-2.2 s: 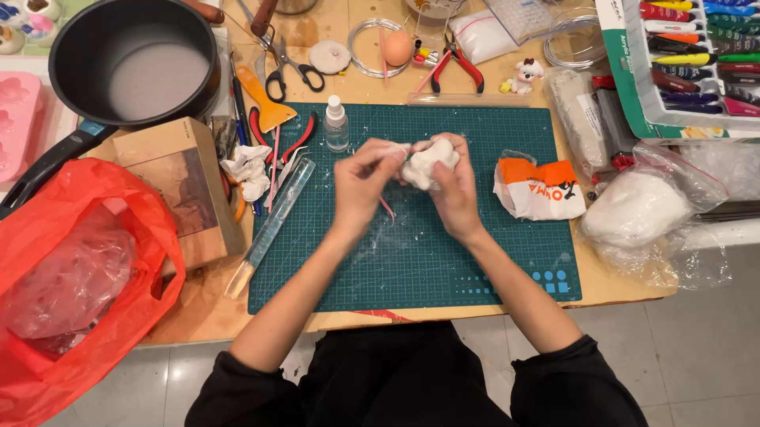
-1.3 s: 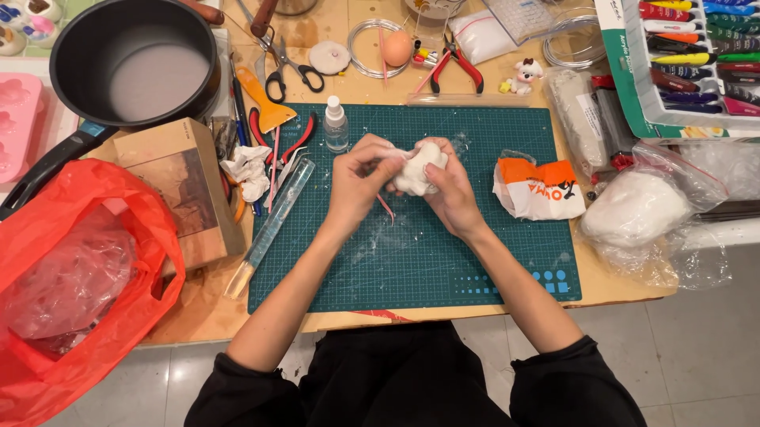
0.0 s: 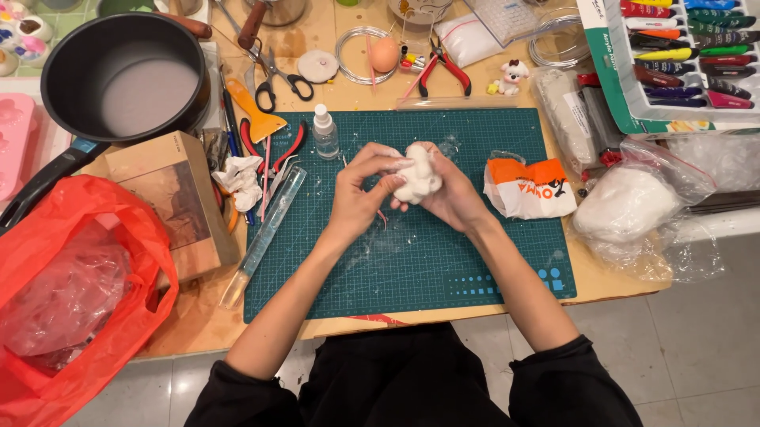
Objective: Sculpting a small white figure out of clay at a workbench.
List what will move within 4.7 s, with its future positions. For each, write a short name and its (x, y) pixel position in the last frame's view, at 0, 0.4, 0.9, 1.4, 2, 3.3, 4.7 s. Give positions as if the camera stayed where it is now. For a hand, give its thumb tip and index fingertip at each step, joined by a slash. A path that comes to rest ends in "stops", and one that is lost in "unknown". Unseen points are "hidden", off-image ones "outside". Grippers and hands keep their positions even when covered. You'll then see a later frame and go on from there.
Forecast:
white clay figure: (417, 174) (409, 171) (411, 154) (402, 146) stops
left hand: (402, 179)/(409, 165) (387, 165)/(395, 156) (400, 172)/(387, 125) (391, 163)/(380, 143) (389, 163)/(380, 146) (391, 162)/(383, 140) (386, 161)/(377, 130)
right hand: (436, 152)/(409, 154) (430, 150)/(397, 147) (463, 128)/(417, 140) (413, 166)/(415, 122) (423, 162)/(415, 127) (424, 167)/(417, 126) (430, 164)/(432, 147)

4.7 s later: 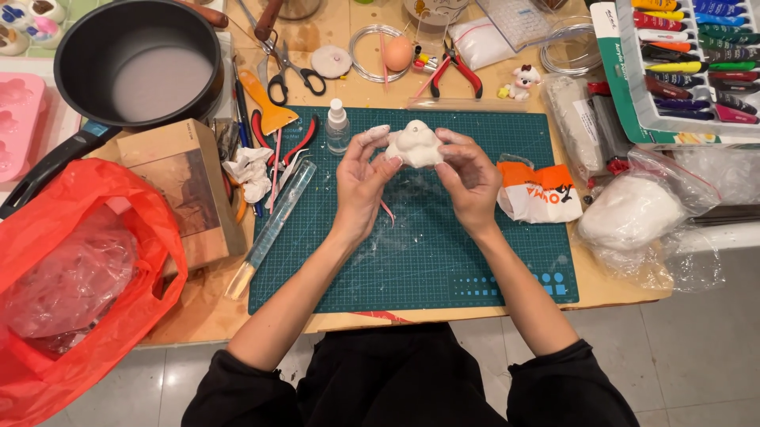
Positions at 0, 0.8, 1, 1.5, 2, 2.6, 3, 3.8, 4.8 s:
white clay figure: (416, 145) (422, 155) (419, 153) (422, 153) (414, 179) (409, 184) stops
left hand: (396, 161)/(387, 130) (405, 169)/(397, 151) (398, 163)/(394, 142) (403, 164)/(392, 149) (399, 170)/(405, 158) (395, 186)/(405, 159) (398, 216)/(408, 167) (394, 200)/(393, 178) (394, 203)/(395, 177)
right hand: (439, 165)/(442, 148) (427, 183)/(433, 124) (419, 183)/(438, 116) (431, 181)/(430, 125) (429, 198)/(416, 156) (518, 204)/(517, 184) (473, 218)/(477, 186) (408, 199)/(403, 166) (420, 217)/(412, 164)

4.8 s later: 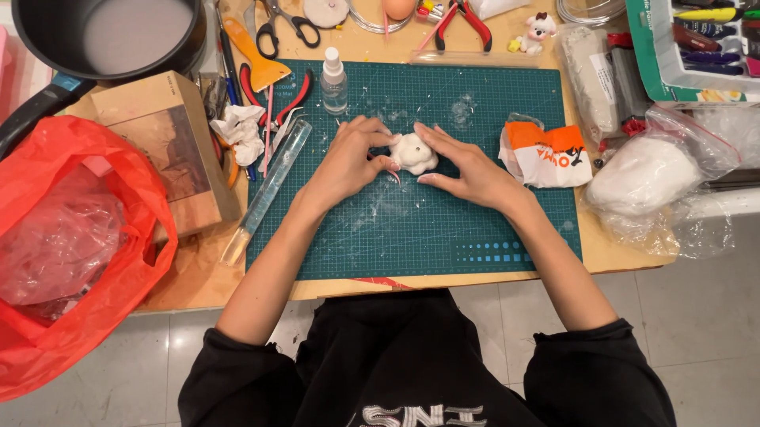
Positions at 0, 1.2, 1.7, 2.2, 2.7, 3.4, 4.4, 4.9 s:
white clay figure: (413, 153) (418, 169) stops
left hand: (396, 169)/(398, 141) (520, 153)/(521, 149) (535, 153)/(541, 143) (543, 155)/(539, 144) (529, 148)/(528, 145) (545, 133)/(545, 128) unknown
right hand: (424, 184)/(417, 127) (527, 190)/(565, 133) (522, 191)/(558, 142) (529, 186)/(557, 137) (532, 185)/(564, 131) (532, 157)/(547, 131) unknown

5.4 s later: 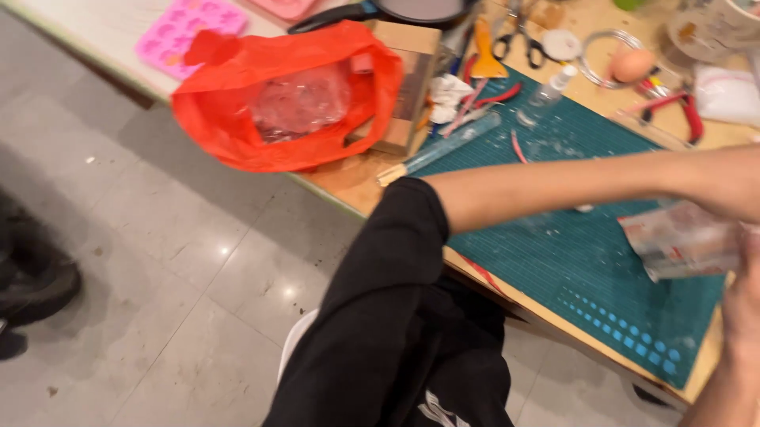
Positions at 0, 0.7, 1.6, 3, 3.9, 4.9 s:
white clay figure: (620, 201) (620, 201) (620, 201) (620, 201) (633, 179) (619, 189)
orange and white clay packet: (683, 240) (726, 274) (714, 281) (756, 288) stops
left hand: outside outside (722, 282)/(725, 268) (627, 142)/(602, 161) (606, 158)/(609, 153) (591, 171)/(612, 167)
right hand: (752, 256)/(726, 242) outside (757, 285)/(745, 278) (616, 229)/(641, 197) (645, 202)/(630, 161) (661, 188)/(620, 166)

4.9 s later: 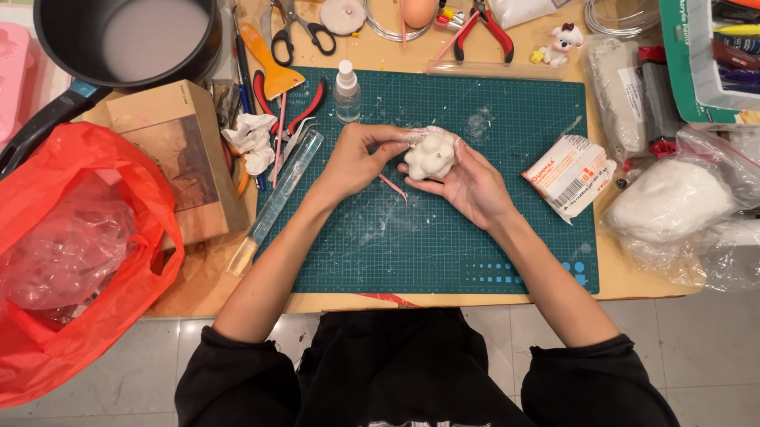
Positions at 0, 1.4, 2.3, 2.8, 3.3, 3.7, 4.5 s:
white clay figure: (430, 155) (429, 176) (433, 176) (435, 172) (435, 178) (435, 177) (441, 168)
left hand: (403, 146)/(417, 134) (413, 154)/(422, 138) (412, 161)/(414, 155) (415, 160)/(417, 155) (417, 172)/(421, 162) (417, 172)/(423, 159) (416, 159)/(424, 152)
right hand: (459, 138)/(422, 130) (449, 149)/(422, 134) (453, 146)/(430, 149) (458, 143)/(434, 146) (456, 146)/(432, 148) (457, 146)/(430, 150) (465, 141)/(439, 143)

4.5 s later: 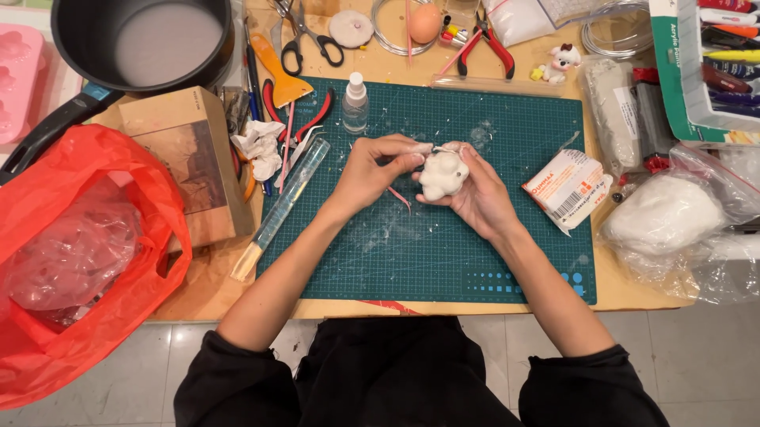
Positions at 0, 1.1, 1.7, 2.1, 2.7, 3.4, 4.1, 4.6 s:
white clay figure: (443, 174) (442, 174) (444, 171) (447, 172) (448, 169) (453, 163) (454, 176) (448, 177)
left hand: (418, 165)/(426, 158) (425, 166)/(431, 157) (429, 166)/(431, 148) (431, 162)/(430, 160) (435, 157)/(436, 144) (435, 151)/(439, 154) (435, 173)/(445, 161) (434, 168)/(436, 156)
right hand: (466, 148)/(440, 150) (467, 149)/(445, 148) (469, 149)/(445, 146) (471, 151)/(448, 147) (476, 148)/(456, 153) (483, 140)/(461, 135) (484, 154)/(461, 150) (476, 155)/(452, 151)

